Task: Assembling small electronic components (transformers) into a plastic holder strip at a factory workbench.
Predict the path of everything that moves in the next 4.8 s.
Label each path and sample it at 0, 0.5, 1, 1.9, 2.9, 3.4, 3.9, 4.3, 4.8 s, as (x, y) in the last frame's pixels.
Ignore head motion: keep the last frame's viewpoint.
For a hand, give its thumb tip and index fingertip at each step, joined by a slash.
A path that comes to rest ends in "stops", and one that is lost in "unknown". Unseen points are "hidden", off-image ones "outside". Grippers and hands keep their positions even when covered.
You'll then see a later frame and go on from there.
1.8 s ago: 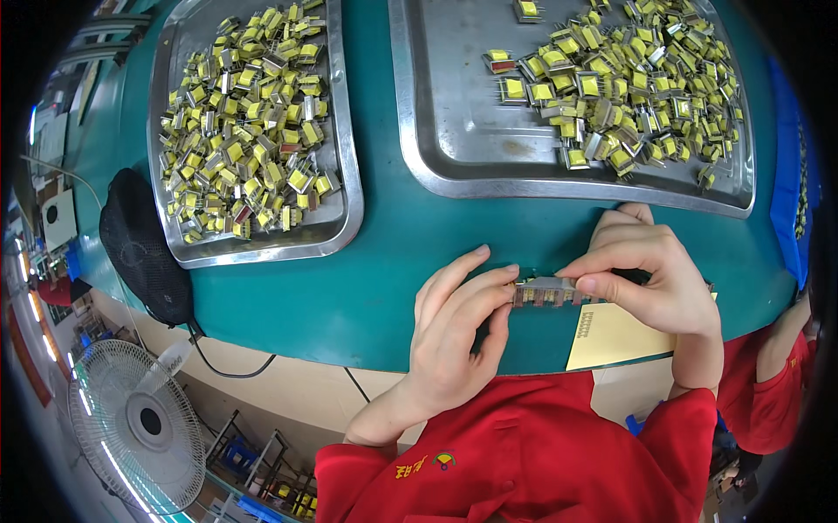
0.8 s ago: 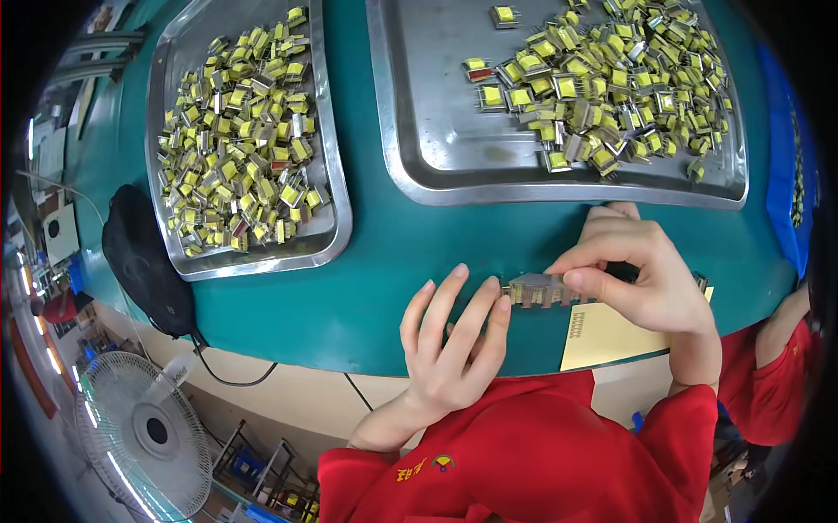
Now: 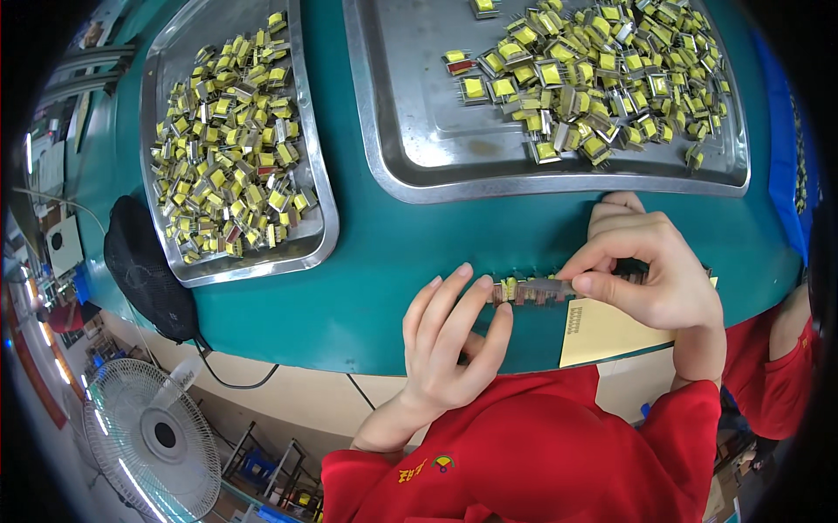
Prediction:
metal knife blade: (550, 284) (548, 283) (548, 284) (564, 278) (562, 282) (562, 281) (566, 268) (580, 272) (582, 279)
left hand: (462, 320)/(506, 304) (457, 321)/(506, 305) (457, 321)/(512, 297) (459, 316)/(509, 295) (462, 320)/(520, 300) (476, 319)/(525, 298) (460, 325)/(530, 293) (474, 321)/(529, 293) (546, 364)/(566, 336)
right hand: (575, 294)/(573, 280) (581, 285)/(573, 280) (576, 294)/(571, 279) (591, 276)/(586, 268) (592, 283)/(586, 274) (591, 279)/(585, 273) (596, 268)/(590, 261) (612, 276)/(608, 257) (611, 287)/(607, 270)

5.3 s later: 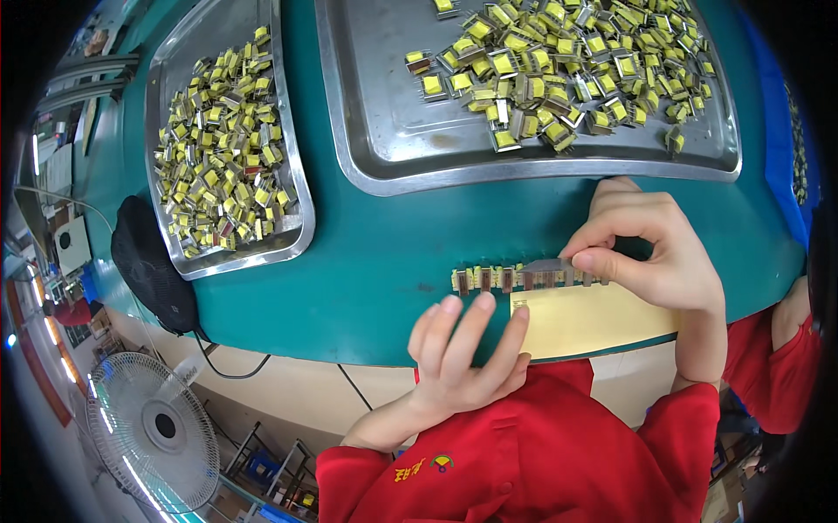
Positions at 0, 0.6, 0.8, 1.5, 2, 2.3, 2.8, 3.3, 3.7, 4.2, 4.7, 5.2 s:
metal knife blade: (554, 264) (549, 267) (548, 268) (546, 268) (559, 261) (559, 264) (559, 265) (558, 265) (558, 265) (560, 254) (574, 258) (568, 265)
left hand: (523, 351)/(524, 311) (528, 345)/(520, 297) (526, 346)/(521, 296) (532, 348)/(519, 293) (530, 339)/(515, 291) (520, 328)/(521, 289) (518, 335)/(529, 300) (523, 338)/(528, 301) (526, 333)/(539, 295) (524, 331)/(539, 292) (526, 333)/(538, 293) (527, 334)/(546, 298)

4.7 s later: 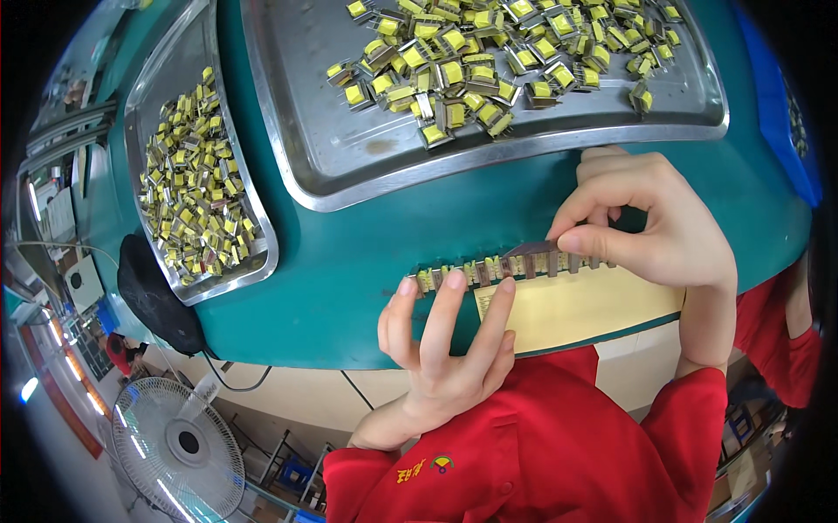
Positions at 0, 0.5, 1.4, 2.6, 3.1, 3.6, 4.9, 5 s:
metal knife blade: (538, 247) (535, 254) (534, 253) (551, 253) (551, 251) (550, 251) (568, 243) (569, 244)
left hand: (501, 329)/(507, 287) (503, 329)/(519, 291) (507, 323)/(526, 284) unknown
right hand: (564, 249)/(565, 236) (562, 253)/(567, 243) (560, 253)/(567, 242) (576, 253)/(585, 245) (575, 252)/(584, 243) (573, 252)/(585, 243) (596, 242)/(603, 230) (595, 244)/(603, 232)

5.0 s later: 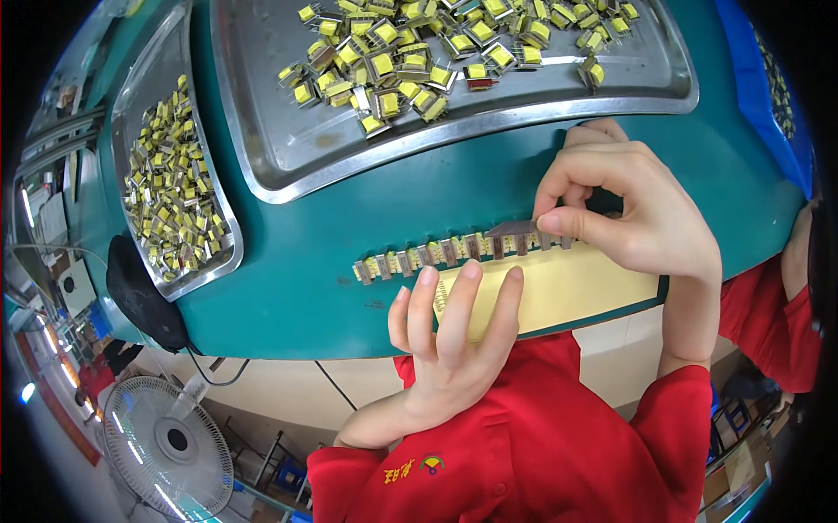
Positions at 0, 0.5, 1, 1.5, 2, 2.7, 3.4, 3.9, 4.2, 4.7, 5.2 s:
metal knife blade: (521, 228) (517, 230) (517, 231) (517, 231) (517, 230) (517, 194) (557, 243) (526, 319) (510, 326) (508, 321) (508, 314)
yellow label backing sheet: (550, 288) (550, 288) (550, 288) (550, 288) (550, 288) (550, 288) (550, 288) (574, 280) stops
left hand: (491, 297)/(510, 278) (491, 296)/(508, 269) (490, 296)/(520, 271) (488, 297)/(522, 267) (494, 292)/(521, 266) (501, 297)/(511, 261) (425, 328)/(418, 306) (473, 349)/(476, 317) (480, 346)/(483, 317) (479, 347)/(480, 321) (484, 351)/(487, 325)
right hand: (550, 227)/(558, 214) (543, 235)/(557, 218) (544, 235)/(558, 219) (544, 236)/(557, 218) (543, 235)/(559, 218) (555, 205)/(561, 193) (583, 267)/(593, 254) (539, 339)/(545, 338) (522, 344)/(524, 347) (516, 341)/(516, 346) (516, 335)/(515, 336)

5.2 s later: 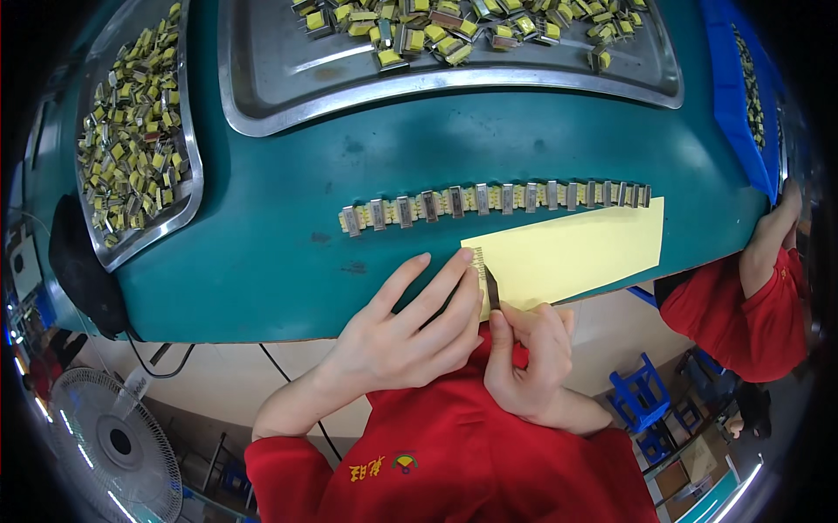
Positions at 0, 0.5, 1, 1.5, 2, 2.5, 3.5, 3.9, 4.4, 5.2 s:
metal knife blade: (492, 289) (490, 279) (489, 275) (487, 274) (484, 282) (469, 281) (485, 279) (484, 280) (486, 280) (492, 279)
left hand: (464, 331)/(470, 300) (464, 327)/(459, 314) (472, 323)/(457, 314) (456, 342)/(456, 346) (436, 335)/(455, 313) (430, 319)/(433, 314) (424, 300)/(449, 271) (436, 296)/(446, 270) unknown
right hand: (499, 312)/(501, 311) (496, 302)/(500, 302) (496, 298)/(500, 297) (493, 299)/(497, 298) (482, 306)/(487, 304) (471, 310)/(478, 308) (488, 306)/(490, 310) (489, 305)/(492, 311) stops

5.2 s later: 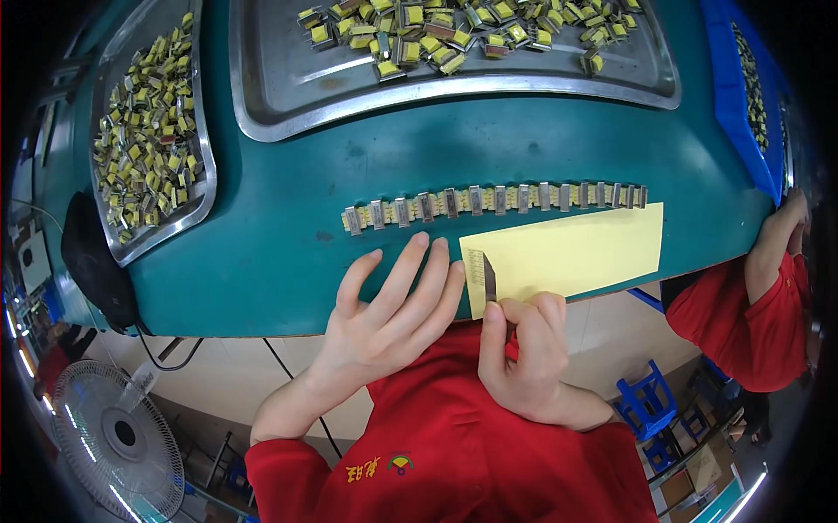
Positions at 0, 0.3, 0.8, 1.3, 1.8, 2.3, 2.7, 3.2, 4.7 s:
metal knife blade: (490, 280) (514, 282) (579, 182) (570, 183) (560, 190) (559, 192) (559, 191) (559, 192) (579, 194)
left hand: (431, 297)/(446, 269) (426, 308)/(448, 268) (480, 292)/(487, 256) (513, 272)/(516, 227) (512, 274)/(513, 228) (513, 277)/(510, 229) unknown
right hand: (493, 306)/(494, 310) (523, 307)/(525, 316) (608, 193)/(603, 176) (590, 174)/(584, 172) (584, 181)/(581, 180) (583, 184)/(581, 180) (582, 187)/(581, 183) (582, 187)/(582, 183) (601, 203)/(593, 187)

